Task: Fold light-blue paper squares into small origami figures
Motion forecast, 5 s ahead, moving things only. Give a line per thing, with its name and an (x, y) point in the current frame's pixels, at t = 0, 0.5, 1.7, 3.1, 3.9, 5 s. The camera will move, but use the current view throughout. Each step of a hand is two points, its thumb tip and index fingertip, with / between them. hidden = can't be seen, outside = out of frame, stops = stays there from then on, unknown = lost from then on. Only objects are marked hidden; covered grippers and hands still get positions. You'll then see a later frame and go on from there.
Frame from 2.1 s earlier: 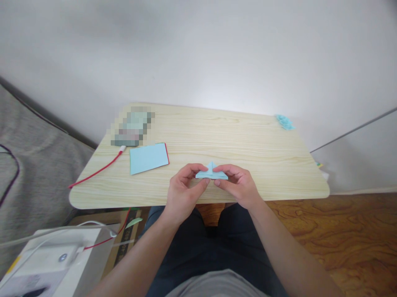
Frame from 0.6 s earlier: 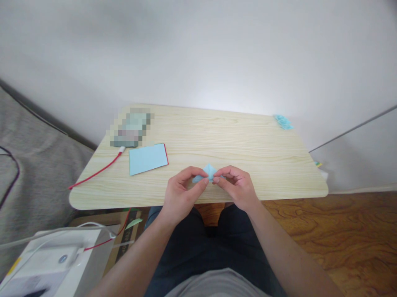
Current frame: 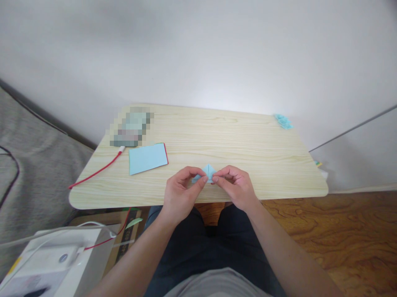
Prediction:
light-blue folded origami paper: (208, 173) (207, 175) (213, 174) (217, 176) (213, 181) (212, 180)
left hand: (208, 178)/(204, 176) (210, 181)/(206, 174) (208, 181)/(206, 188) (215, 178)/(215, 166) (207, 190)/(211, 190) (207, 184)/(202, 186)
right hand: (214, 179)/(215, 178) (214, 181)/(217, 172) (212, 182)/(211, 184) (217, 177)/(221, 180) (217, 190)/(213, 189) (220, 184)/(223, 186)

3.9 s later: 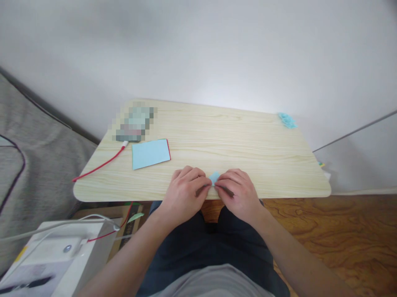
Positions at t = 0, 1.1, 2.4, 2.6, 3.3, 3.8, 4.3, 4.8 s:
left hand: (209, 187)/(212, 186) (208, 181)/(204, 182) (203, 182)/(217, 183) (202, 184)/(216, 184) (199, 184)/(217, 184) (203, 181)/(215, 182) (203, 183)/(214, 183) (206, 184)/(215, 183)
right hand: (218, 187)/(214, 186) (222, 181)/(224, 183) (223, 179)/(226, 182) (222, 179)/(228, 182) (229, 181)/(224, 181) (229, 186)/(226, 184) (230, 185)/(227, 185) (227, 192)/(224, 187)

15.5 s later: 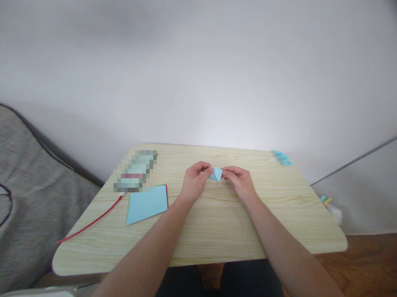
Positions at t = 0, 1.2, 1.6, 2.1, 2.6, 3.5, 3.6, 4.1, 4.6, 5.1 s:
left hand: (213, 169)/(213, 170) (220, 174)/(221, 175) (220, 175)/(219, 176) (221, 175)/(220, 177) (222, 176)/(221, 178) (217, 171)/(216, 176) (217, 171)/(216, 177) (217, 172)/(217, 173) (219, 173)/(219, 177) (223, 175)/(220, 173)
right hand: (224, 173)/(221, 171) (224, 173)/(223, 174) (222, 174)/(221, 173) (223, 173)/(223, 174) (222, 174)/(222, 179) (220, 175)/(220, 180) (221, 176)/(220, 180) (219, 177)/(220, 180) (221, 175)/(221, 177) (225, 170)/(223, 173)

